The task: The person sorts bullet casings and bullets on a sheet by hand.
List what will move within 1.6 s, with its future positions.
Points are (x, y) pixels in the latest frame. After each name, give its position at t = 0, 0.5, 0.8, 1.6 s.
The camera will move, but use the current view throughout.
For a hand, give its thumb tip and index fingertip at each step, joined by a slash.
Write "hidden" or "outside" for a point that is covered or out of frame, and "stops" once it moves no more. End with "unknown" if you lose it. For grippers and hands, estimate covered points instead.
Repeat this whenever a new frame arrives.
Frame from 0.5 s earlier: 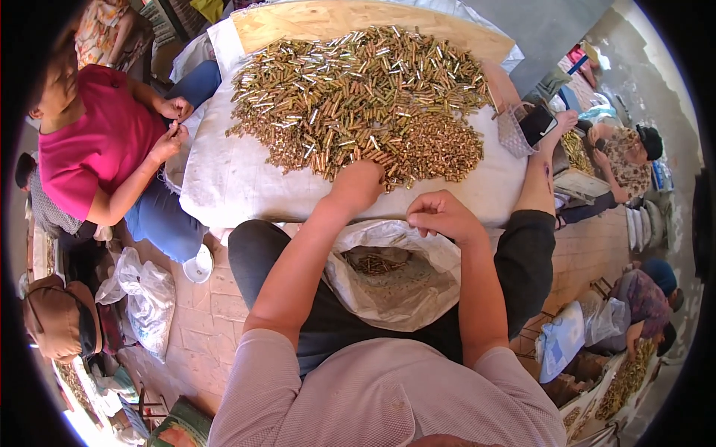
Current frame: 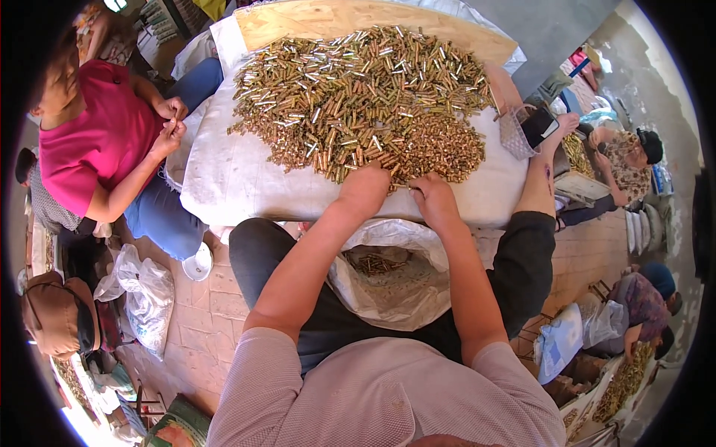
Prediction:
brass casing tube: hidden (396, 164) (405, 175) (411, 182)
left hand: (376, 184)/(378, 182) (397, 168)/(398, 158) (404, 169)/(404, 163) (409, 173)/(406, 170)

